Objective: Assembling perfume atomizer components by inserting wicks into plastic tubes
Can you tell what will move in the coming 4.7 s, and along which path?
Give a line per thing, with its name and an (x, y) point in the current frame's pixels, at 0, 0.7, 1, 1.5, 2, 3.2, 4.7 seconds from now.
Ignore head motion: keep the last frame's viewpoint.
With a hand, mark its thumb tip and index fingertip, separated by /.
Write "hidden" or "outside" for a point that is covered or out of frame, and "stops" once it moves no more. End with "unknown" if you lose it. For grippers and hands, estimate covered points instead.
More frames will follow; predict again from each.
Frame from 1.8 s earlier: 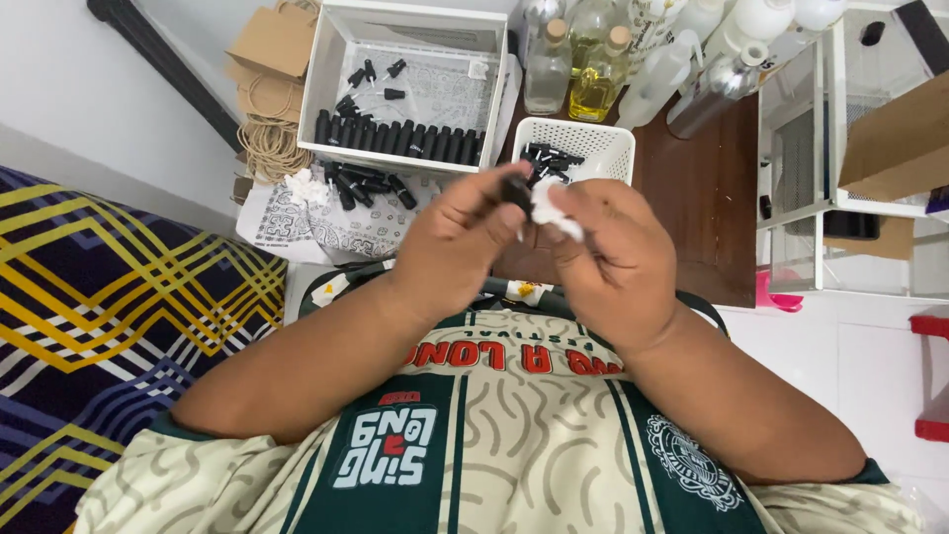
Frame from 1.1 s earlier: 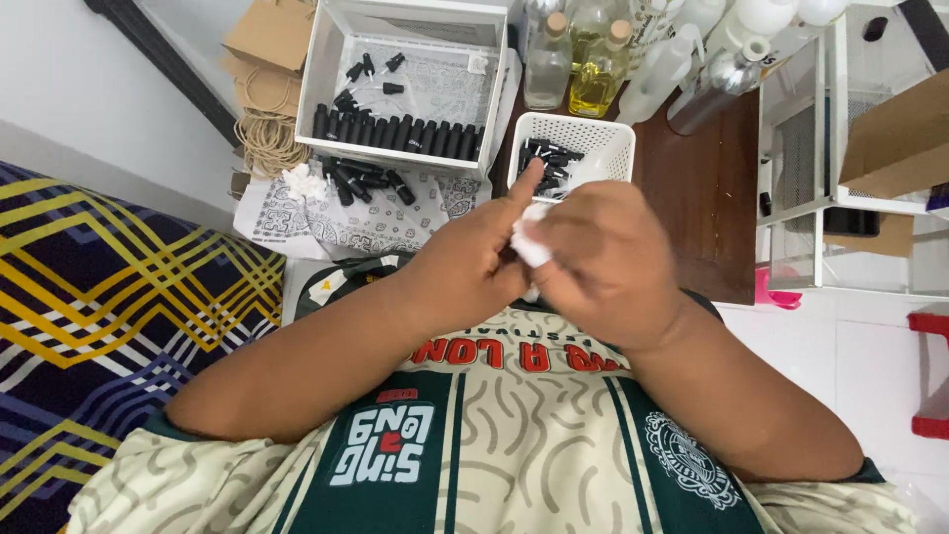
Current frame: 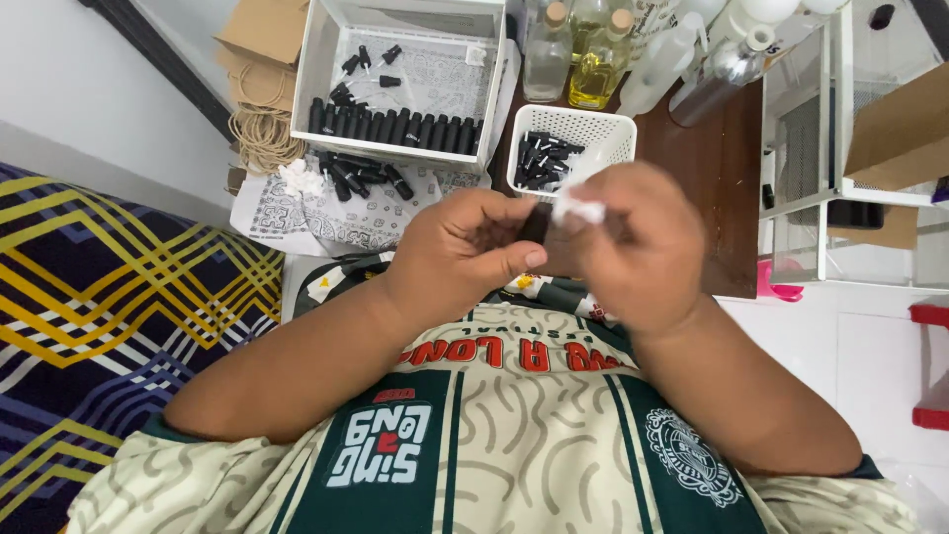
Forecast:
white tissue wad: (577, 211) (555, 207) (586, 154) (574, 174) (735, 212) (601, 206) (533, 264)
small black atomizer tube: (535, 224) (521, 207) (569, 162) hidden hidden hidden hidden
black atomizer bottle with white lettering: (399, 182) (399, 182) (399, 182) (399, 182) (399, 184) (505, 196) (526, 248)
left hand: (539, 251)/(532, 203) (491, 222)/(493, 186) (320, 206)/(352, 201) (345, 222)/(353, 224) (409, 195)/(400, 178) (482, 187)/(509, 174) (514, 260)/(527, 222)
right hand: (580, 208)/(576, 197) (543, 188)/(536, 186) (583, 156)/(584, 165) (582, 161)/(578, 164) (731, 218)/(740, 209) (604, 224)/(616, 197) (549, 267)/(538, 257)

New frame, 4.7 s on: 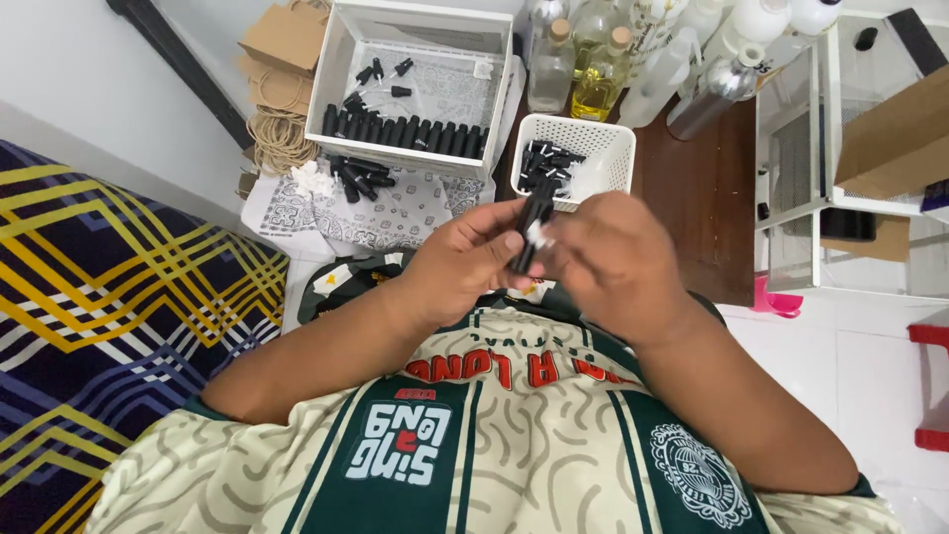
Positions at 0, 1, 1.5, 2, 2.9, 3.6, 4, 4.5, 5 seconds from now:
left hand: (520, 237)/(532, 204) (527, 240)/(534, 201) (531, 255)/(520, 196) (517, 242)/(521, 202) (516, 234)/(523, 204) (511, 234)/(524, 195) (511, 243)/(517, 204) (513, 241)/(510, 202) (518, 252)/(517, 204)

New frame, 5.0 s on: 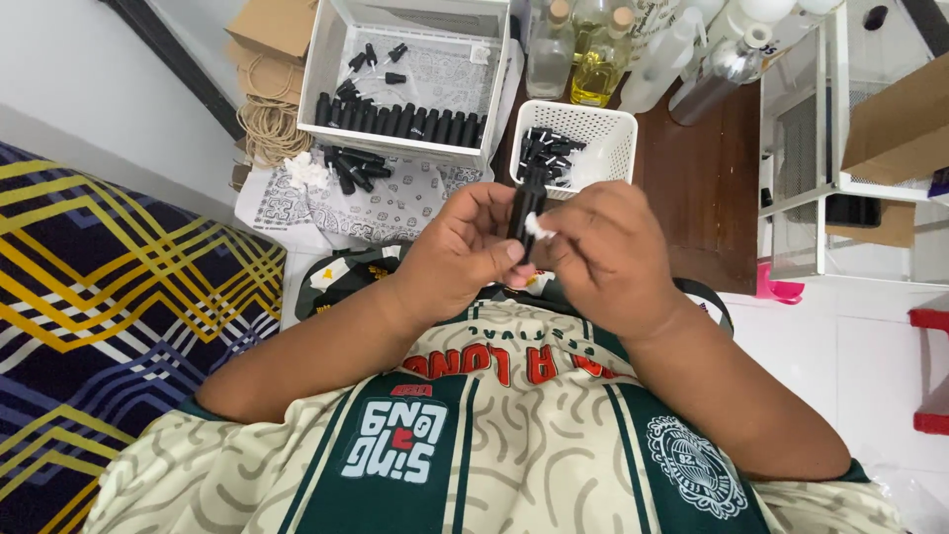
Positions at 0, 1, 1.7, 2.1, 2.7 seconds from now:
white tissue wad: (537, 227) (532, 235) (559, 209) (548, 214) (518, 235)
black atomizer bottle with white lettering: (523, 218) (526, 212) (537, 236) (529, 236) (512, 212)
left hand: (518, 246)/(517, 195) (514, 235)/(522, 196) (529, 260)/(537, 221) (520, 258)/(540, 226) (512, 235)/(513, 199)
right hand: (551, 228)/(540, 220) (547, 235)/(537, 230) (572, 213)/(558, 203) (561, 218)/(547, 210) (533, 239)/(520, 235)

